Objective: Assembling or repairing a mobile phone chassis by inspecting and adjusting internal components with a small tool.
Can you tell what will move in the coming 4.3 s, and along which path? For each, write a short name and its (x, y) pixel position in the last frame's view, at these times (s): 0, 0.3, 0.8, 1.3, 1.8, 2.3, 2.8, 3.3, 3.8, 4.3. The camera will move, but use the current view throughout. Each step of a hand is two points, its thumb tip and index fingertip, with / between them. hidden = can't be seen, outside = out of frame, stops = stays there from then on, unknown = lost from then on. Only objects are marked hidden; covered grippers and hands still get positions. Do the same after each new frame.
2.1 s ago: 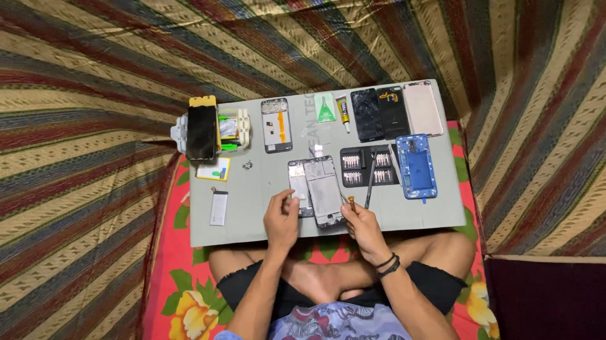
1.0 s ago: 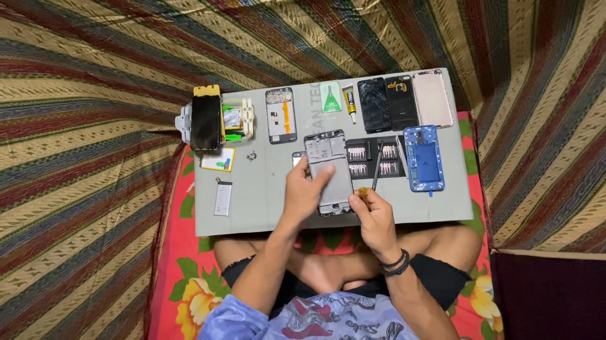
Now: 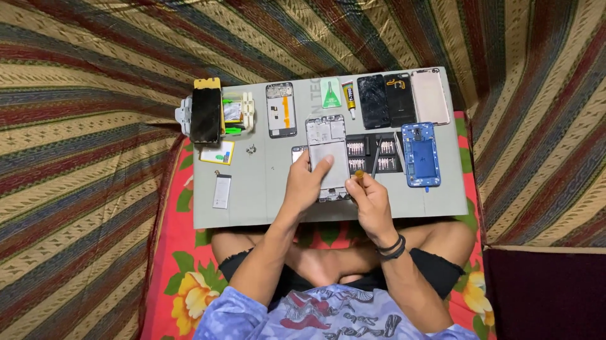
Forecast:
gray phone chassis frame: (329, 158) (337, 153) (331, 156) (342, 152) (330, 159) (340, 154) (356, 152) (349, 158) (331, 169) (330, 172)
small amber-handled screwdriver: (360, 178) (370, 173) (357, 176) (369, 173) (358, 178) (367, 174) (381, 176) (373, 180) (362, 187) (361, 190)
left hand: (333, 160)/(330, 158) (330, 170)/(322, 150) (334, 163)/(328, 158) (307, 154)/(305, 145) (335, 156)/(325, 147) (299, 148)/(307, 144) (312, 183)/(310, 175) (310, 187)/(310, 180) (312, 150)/(304, 129) (304, 149)/(310, 135)
right hand: (347, 179)/(347, 190) (357, 174)/(356, 185) (347, 178)/(346, 192) (358, 173)/(356, 186) (346, 181)/(347, 195) (357, 175)/(356, 185) (371, 175)/(369, 184) (362, 180)/(361, 192) (350, 190)/(352, 204) (348, 191)/(352, 207)

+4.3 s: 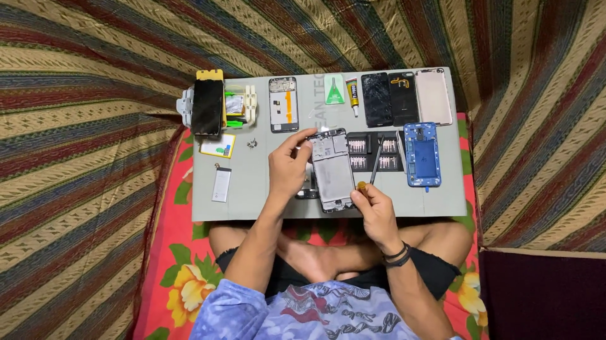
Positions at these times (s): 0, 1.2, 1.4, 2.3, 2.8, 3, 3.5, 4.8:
gray phone chassis frame: (332, 170) (332, 172) (332, 173) (329, 174) (330, 173) (335, 170) (336, 171) (329, 153)
small amber-handled screwdriver: (363, 189) (363, 191) (361, 191) (359, 192) (359, 192) (365, 188) (365, 188) (373, 175)
left hand: (307, 146)/(313, 132) (313, 151)/(313, 135) (313, 149)/(313, 136) (310, 147)/(310, 138) (310, 146)/(310, 136) (312, 143)/(318, 136) (314, 146)/(322, 150) (327, 173)/(327, 170)
right hand: (350, 190)/(353, 206) (351, 192)/(353, 207) (349, 194)/(352, 209) (348, 195)/(351, 209) (348, 195)/(350, 209) (355, 192)/(355, 206) (355, 192)/(355, 208) (349, 175)/(353, 178)

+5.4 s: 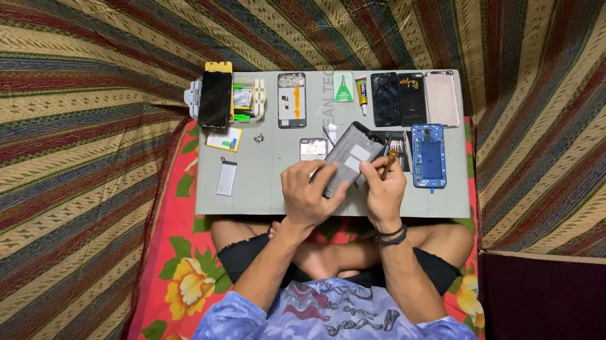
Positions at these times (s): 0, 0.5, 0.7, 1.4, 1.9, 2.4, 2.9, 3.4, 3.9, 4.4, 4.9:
gray phone chassis frame: (350, 161) (347, 180) (347, 180) (344, 189) (349, 190) (324, 167) (334, 161) (333, 160) (354, 178) (354, 178) (345, 164)
small amber-handled screwdriver: (388, 164) (384, 165) (384, 165) (376, 169) (380, 170) (362, 179) (372, 177) (374, 179) (386, 157) (386, 153) (388, 182)
left hand: (349, 179)/(337, 166) (336, 182)/(331, 156) (340, 175)/(339, 160) (339, 165)/(336, 171) (342, 173)/(337, 172) (309, 151)/(308, 154) (339, 175)/(331, 155) (330, 167)/(328, 154) (352, 188)/(349, 171) (352, 189)/(351, 173) (343, 175)/(341, 161)
right hand: (366, 163)/(374, 167) (362, 165)/(368, 163) (362, 165)/(368, 160) (357, 171)/(362, 166) (363, 172)/(367, 167) (349, 185)/(349, 177) (355, 180)/(359, 171) (357, 183)/(361, 174) (362, 165)/(379, 144) (367, 156)/(376, 138) (375, 186)/(371, 179)

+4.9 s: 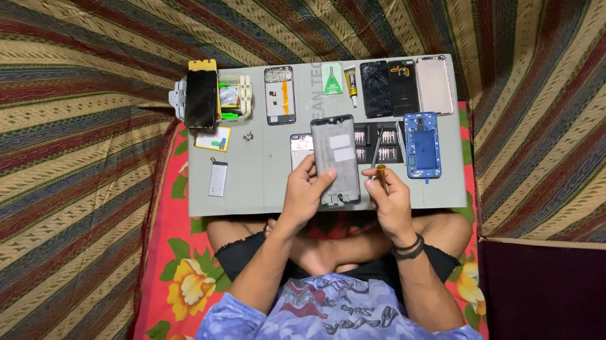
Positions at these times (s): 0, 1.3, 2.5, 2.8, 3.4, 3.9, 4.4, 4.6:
gray phone chassis frame: (336, 161) (332, 184) (333, 188) (332, 189) (333, 187) (336, 172) (318, 169) (323, 182)
small amber-handled screwdriver: (382, 177) (361, 191) (364, 185) (361, 187) (363, 183) (359, 186) (472, 191) (551, 194)
left hand: (334, 172)/(333, 157) (336, 160)/(324, 148) (336, 161)/(328, 145) (334, 160)/(326, 144) (334, 159)/(326, 140) (348, 180)/(323, 148) (301, 157)/(330, 149) (305, 170)/(337, 157)
right hand: (368, 181)/(364, 174) (346, 195)/(350, 200) (350, 194)/(354, 199) (349, 196)/(352, 200) (351, 191)/(352, 196) (340, 192)/(346, 192) (391, 173)/(379, 171) (557, 213)/(523, 185)

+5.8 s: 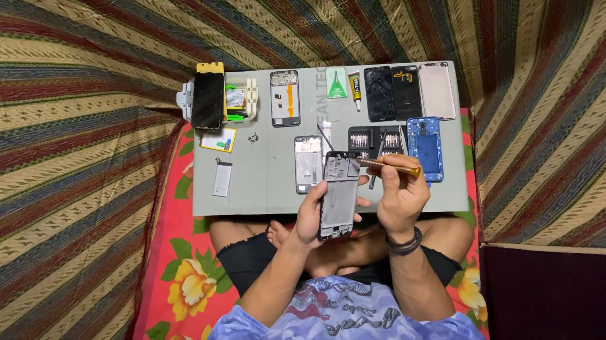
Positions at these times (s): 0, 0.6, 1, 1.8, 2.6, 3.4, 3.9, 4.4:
gray phone chassis frame: (339, 195) (338, 194) (327, 188) (329, 167) (329, 174) (333, 172) (339, 165) (344, 155)
small amber-handled screwdriver: (390, 167) (390, 166) (395, 166) (359, 195) (356, 202) (361, 199) (365, 196) (375, 187)
left hand: (321, 180)/(357, 179) (322, 183)/(357, 182) (304, 173)/(343, 168) (298, 160)/(321, 152) (321, 152)/(320, 147) (321, 152)/(330, 154) (325, 157)/(332, 148) (330, 172)/(332, 162)
right hand: (389, 164)/(385, 161) (389, 164)/(385, 161) (390, 170)/(380, 167) (348, 198)/(346, 208) (345, 204)/(342, 213) (350, 201)/(346, 211) (353, 197)/(350, 207) (368, 189)/(361, 192)

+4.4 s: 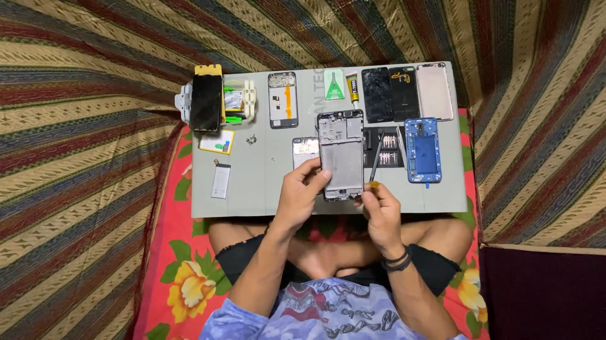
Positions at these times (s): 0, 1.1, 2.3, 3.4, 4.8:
gray phone chassis frame: (342, 156) (336, 180) (340, 176) (347, 178) (338, 194)
small amber-handled screwdriver: (373, 188) (363, 201) (372, 198) (389, 187) (367, 205)
left hand: (329, 173)/(330, 163) (322, 167)/(326, 152) (328, 166)/(328, 162) (331, 178)/(331, 160) (317, 163)/(331, 154)
right hand: (366, 190)/(359, 192) (353, 206)/(352, 210) (363, 202)/(358, 202) (379, 194)/(374, 188) (352, 214)/(350, 210)

